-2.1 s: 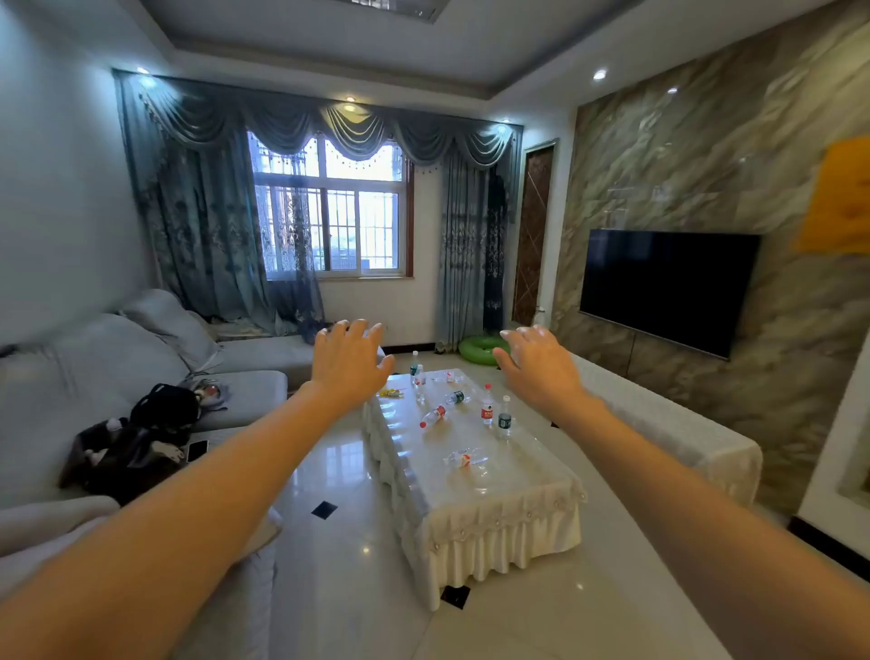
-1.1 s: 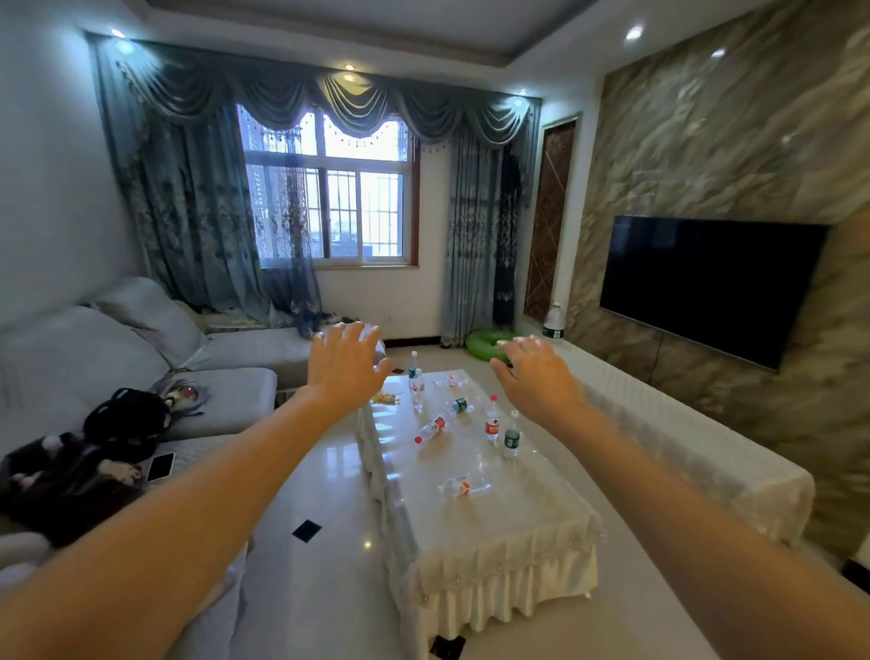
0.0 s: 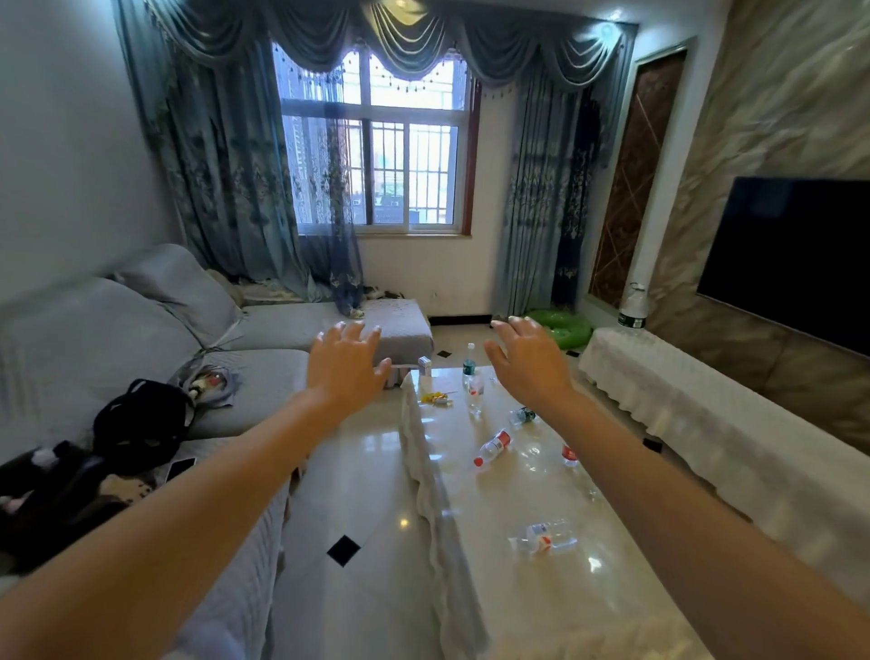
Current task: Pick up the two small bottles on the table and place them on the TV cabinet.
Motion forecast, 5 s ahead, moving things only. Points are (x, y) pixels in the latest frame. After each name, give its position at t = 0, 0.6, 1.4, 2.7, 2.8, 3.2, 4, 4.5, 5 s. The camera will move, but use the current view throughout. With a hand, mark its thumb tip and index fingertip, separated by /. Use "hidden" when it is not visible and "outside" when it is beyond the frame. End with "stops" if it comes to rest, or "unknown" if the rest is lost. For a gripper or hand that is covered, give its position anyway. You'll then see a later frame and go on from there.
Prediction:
left hand: (389, 356)/(376, 321) (384, 303)/(375, 281) (374, 282)/(369, 267) (415, 289)/(417, 283) (419, 290)/(421, 283) (434, 301)/(441, 296) (457, 339)/(463, 332) (466, 357)/(473, 351) (468, 361)/(474, 354)
right hand: (492, 339)/(498, 318) (457, 288)/(462, 278) (419, 275)/(425, 267) (456, 294)/(464, 293) (457, 296)/(466, 295) (466, 311)/(473, 312) (471, 353)/(485, 355) (465, 376)/(482, 378) (467, 379)/(483, 379)

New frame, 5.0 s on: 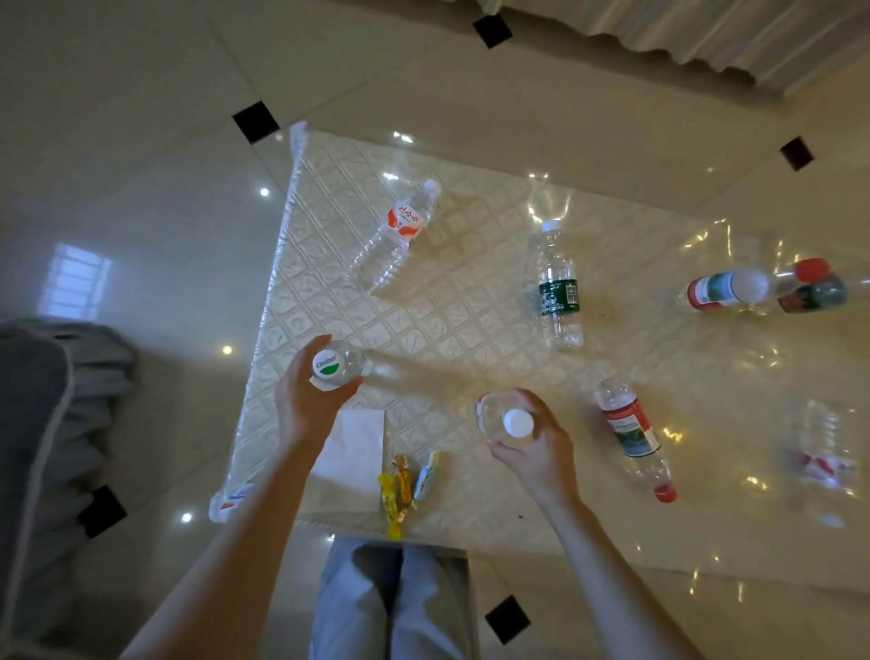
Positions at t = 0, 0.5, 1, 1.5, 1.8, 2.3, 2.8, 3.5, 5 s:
small green-label water bottle: (336, 365) (317, 383) outside outside outside outside outside outside outside
small clear bottle with white cap and orange-white label: (504, 418) (499, 411) (388, 598) outside outside outside outside outside outside
left hand: (365, 381)/(329, 338) (354, 425)/(302, 358) outside outside unknown
right hand: (489, 448)/(508, 396) (480, 458)/(506, 387) outside/(362, 590) outside outside outside outside outside outside

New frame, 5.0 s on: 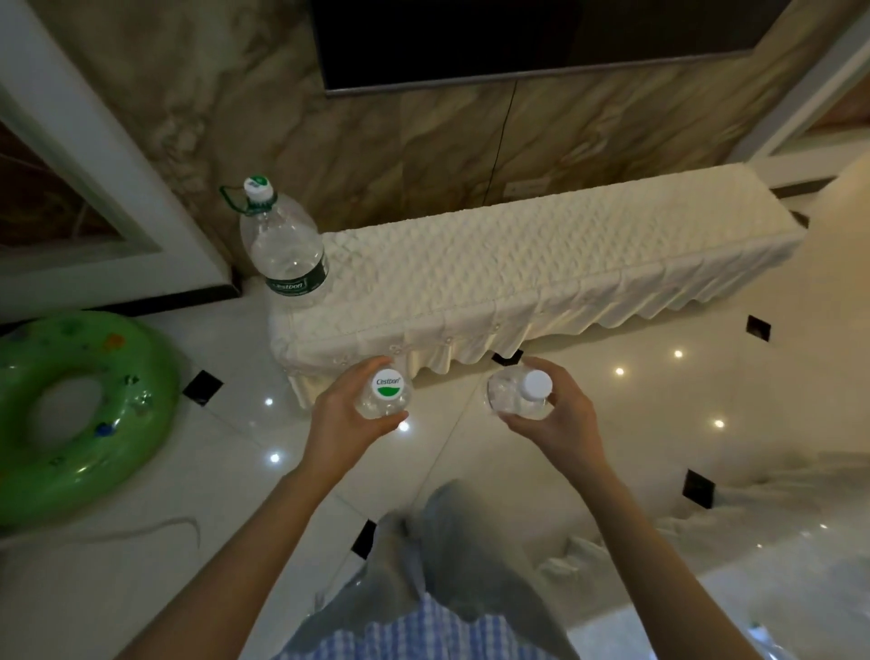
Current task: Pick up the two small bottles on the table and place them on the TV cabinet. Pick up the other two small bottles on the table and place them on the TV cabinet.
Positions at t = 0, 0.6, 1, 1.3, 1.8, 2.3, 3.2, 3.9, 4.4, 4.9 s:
small green-label water bottle: (383, 392) (408, 267) (398, 236) (385, 235) (385, 252) (388, 256) stops
small clear bottle with white cap and orange-white label: (519, 392) (509, 236) (475, 205) (454, 206) (441, 218) (442, 221) hidden hidden hidden hidden
left hand: (407, 418)/(390, 361) (432, 274)/(411, 238) (418, 236)/(395, 213) (404, 232)/(384, 215) (401, 247)/(383, 231) (405, 249)/(384, 233) (369, 217)/(350, 205) (392, 282)/(369, 292) (559, 383)/(547, 415) (768, 411)/(781, 438)
right hand: (502, 416)/(522, 363) (500, 258)/(508, 216) (469, 222)/(472, 190) (451, 221)/(452, 194) (439, 232)/(439, 209) (440, 232)/(442, 209) (426, 178)/(425, 170) (389, 189)/(370, 187) (459, 301)/(434, 310) (664, 399)/(646, 420)

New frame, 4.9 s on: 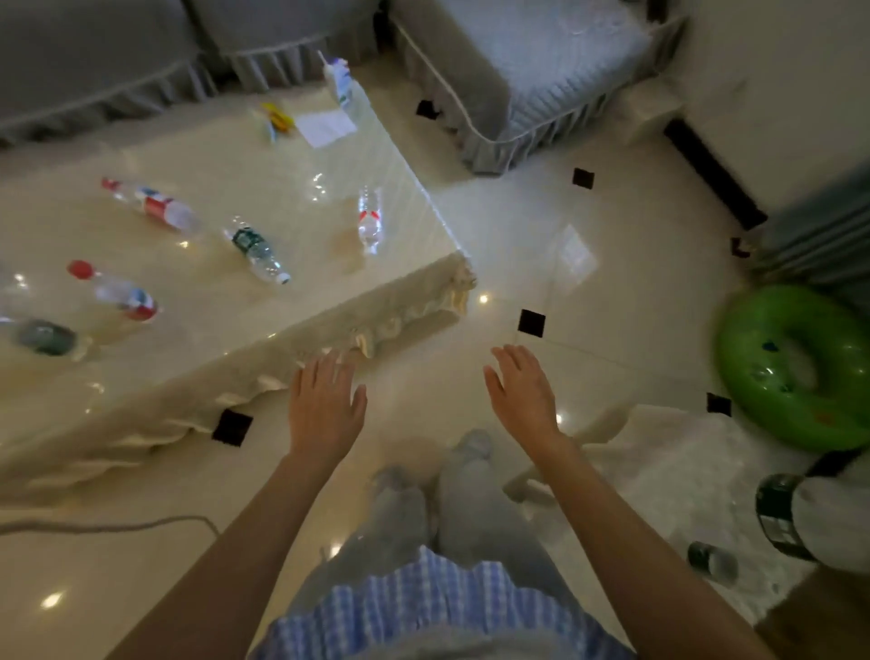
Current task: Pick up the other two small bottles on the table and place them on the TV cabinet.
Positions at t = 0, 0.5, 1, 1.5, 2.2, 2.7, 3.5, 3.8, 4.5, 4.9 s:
left hand: (355, 395)/(346, 366) (168, 444)/(138, 430) outside outside outside outside outside outside outside outside
right hand: (490, 368)/(497, 349) (276, 344)/(276, 326) (71, 335)/(66, 321) outside outside outside outside outside/(3, 298) outside/(18, 316) outside/(23, 316)

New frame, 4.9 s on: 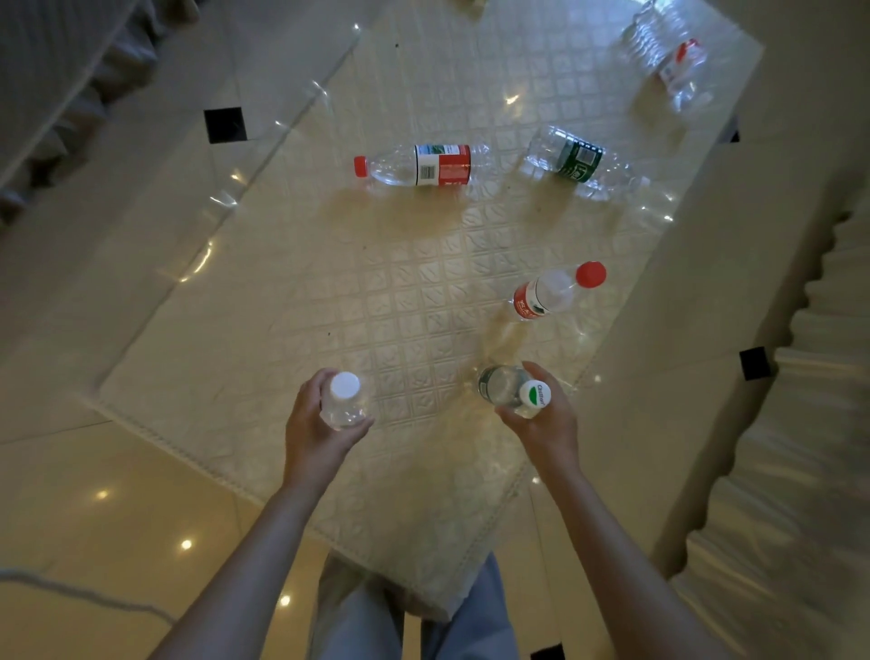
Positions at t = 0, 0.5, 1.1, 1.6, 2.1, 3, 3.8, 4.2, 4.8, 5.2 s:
small clear bottle with white cap and orange-white label: (344, 400) (350, 452) outside outside outside outside outside outside outside outside
small green-label water bottle: (513, 389) (512, 432) outside outside outside outside outside outside outside outside
left hand: (374, 419)/(339, 374) (377, 478)/(352, 419) outside outside outside outside outside outside outside outside
right hand: (496, 413)/(522, 367) (492, 462)/(525, 419) outside outside outside outside outside outside outside outside

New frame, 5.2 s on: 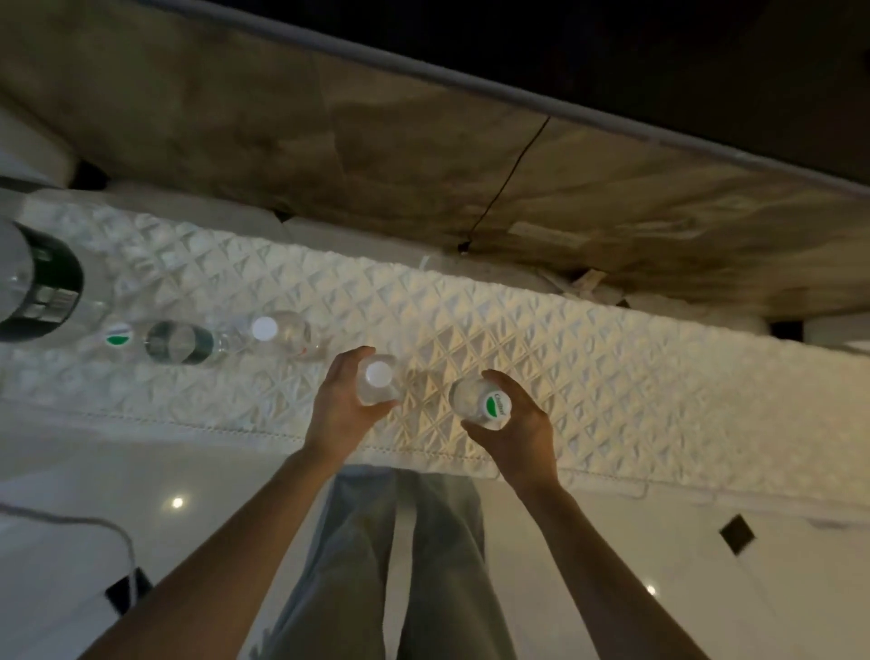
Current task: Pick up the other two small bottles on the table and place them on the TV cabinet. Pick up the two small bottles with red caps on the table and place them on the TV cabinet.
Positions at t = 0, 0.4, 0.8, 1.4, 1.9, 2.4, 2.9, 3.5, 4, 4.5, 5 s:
small clear bottle with white cap and orange-white label: (379, 380) (380, 392) (377, 394) (377, 405) (377, 405) (377, 405) (377, 405) (377, 405) hidden hidden hidden
small green-label water bottle: (480, 401) (468, 398) (465, 396) (457, 390) (457, 390) (457, 390) (457, 390) hidden hidden hidden hidden
left hand: (398, 403)/(372, 350) (394, 416)/(374, 364) (393, 414)/(370, 362) (366, 447)/(342, 378) (254, 485)/(215, 434) outside outside outside outside outside outside
right hand: (461, 426)/(486, 375) (449, 417)/(473, 376) (449, 416)/(470, 375) (472, 428)/(487, 393) (418, 402)/(421, 356) (291, 468)/(263, 417) outside outside outside outside outside

